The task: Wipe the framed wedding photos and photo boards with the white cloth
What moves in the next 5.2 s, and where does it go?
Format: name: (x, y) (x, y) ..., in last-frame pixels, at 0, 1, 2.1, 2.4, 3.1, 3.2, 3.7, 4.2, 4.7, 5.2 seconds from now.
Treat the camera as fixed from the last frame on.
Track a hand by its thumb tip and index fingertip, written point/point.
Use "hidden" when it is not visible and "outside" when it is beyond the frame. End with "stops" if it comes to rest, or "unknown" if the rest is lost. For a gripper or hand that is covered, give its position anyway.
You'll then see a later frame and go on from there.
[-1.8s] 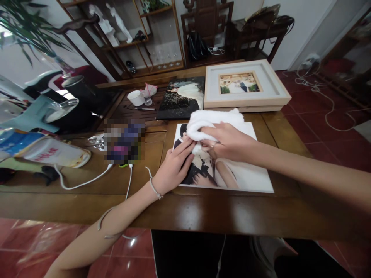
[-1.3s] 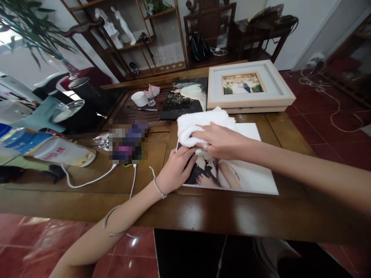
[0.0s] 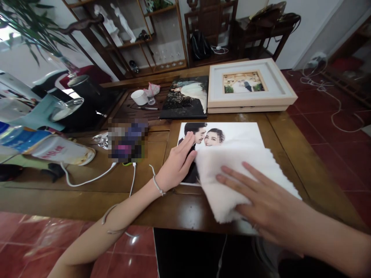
white cloth: (242, 181) (260, 180) (256, 163) (251, 127) (259, 185) (257, 189) (255, 127) (266, 167) (259, 139) (269, 155)
right hand: (249, 211)/(233, 209) (265, 211)/(262, 219) (261, 191)/(248, 192) (247, 144)/(239, 141) (263, 220)/(261, 228) (262, 225)/(263, 234) (249, 142)/(241, 140) (266, 199)/(266, 207) (260, 161)/(252, 161) (271, 183)/(267, 187)

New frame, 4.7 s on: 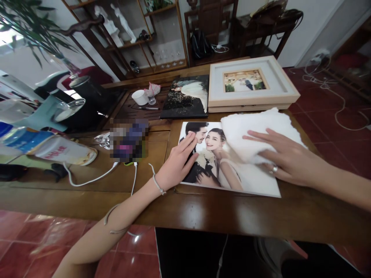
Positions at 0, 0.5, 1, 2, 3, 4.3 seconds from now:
white cloth: (261, 137) (271, 154) (264, 145) (256, 145) (251, 147) (242, 124)
right hand: (262, 160)/(254, 160) (273, 182)/(269, 186) (263, 171)/(257, 171) (251, 171)/(246, 170) (245, 173)/(236, 170) (234, 140)/(226, 137)

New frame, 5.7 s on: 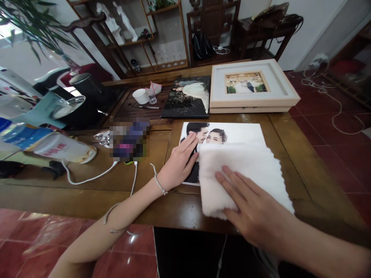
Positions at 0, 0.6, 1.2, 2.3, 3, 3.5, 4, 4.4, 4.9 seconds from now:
white cloth: (242, 180) (231, 129) (244, 191) (238, 167) (208, 126) (262, 124) (261, 185) (262, 128) (258, 169)
right hand: (222, 208)/(226, 205) (224, 147)/(216, 141) (227, 221)/(230, 219) (239, 192)/(227, 188) (202, 136)/(198, 137) (264, 139)/(256, 139) (266, 207)/(266, 215) (256, 145)/(249, 141) (253, 195)/(246, 194)

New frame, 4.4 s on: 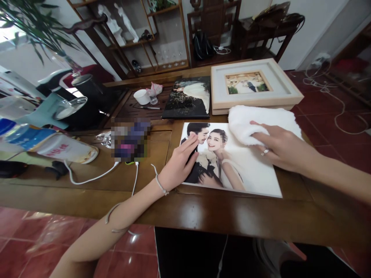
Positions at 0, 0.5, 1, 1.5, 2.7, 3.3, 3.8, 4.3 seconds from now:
white cloth: (263, 128) (259, 170) (252, 147) (241, 145) (232, 132) (246, 156) (217, 173) (240, 140)
left hand: (198, 153)/(203, 139) (198, 153)/(205, 139) (198, 153)/(204, 139) (198, 153)/(204, 139) (197, 154)/(204, 139) (197, 154)/(203, 139) (185, 143)/(192, 128) (199, 155)/(207, 142)
right hand: (257, 145)/(250, 141) (254, 195)/(247, 195) (242, 172)/(235, 169) (233, 168)/(226, 164) (222, 154)/(211, 147) (233, 184)/(223, 176) (212, 211)/(205, 203) (229, 157)/(220, 154)

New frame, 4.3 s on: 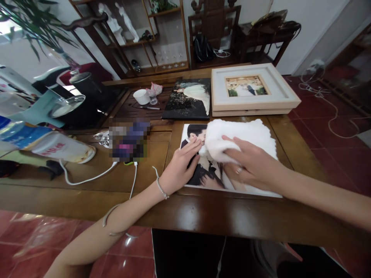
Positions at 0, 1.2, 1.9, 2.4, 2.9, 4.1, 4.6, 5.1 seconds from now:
white cloth: (240, 142) (261, 190) (261, 146) (252, 153) (248, 160) (240, 180) (219, 152) (244, 150)
left hand: (199, 156)/(208, 144) (198, 155)/(205, 140) (198, 155)/(204, 141) (198, 156)/(206, 140) (197, 155)/(205, 140) (196, 155)/(206, 140) (187, 144)/(195, 130) (197, 154)/(206, 141)
right hand: (229, 159)/(220, 156) (256, 223)/(255, 227) (252, 170)/(244, 169) (242, 177)/(236, 173) (235, 190)/(229, 185) (225, 221)/(222, 211) (210, 181)/(203, 172) (237, 174)/(226, 169)

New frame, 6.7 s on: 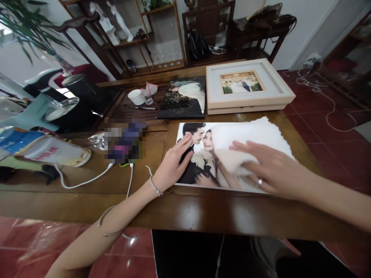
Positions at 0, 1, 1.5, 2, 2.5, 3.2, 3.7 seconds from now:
white cloth: (250, 146) (251, 137) (259, 165) (247, 132) (240, 193) (234, 139) (233, 173)
right hand: (248, 170)/(239, 167) (247, 160)/(239, 157) (253, 193)/(250, 196) (238, 151)/(231, 149) (229, 228)/(232, 226) (221, 165)/(212, 157) (220, 205)/(214, 197)

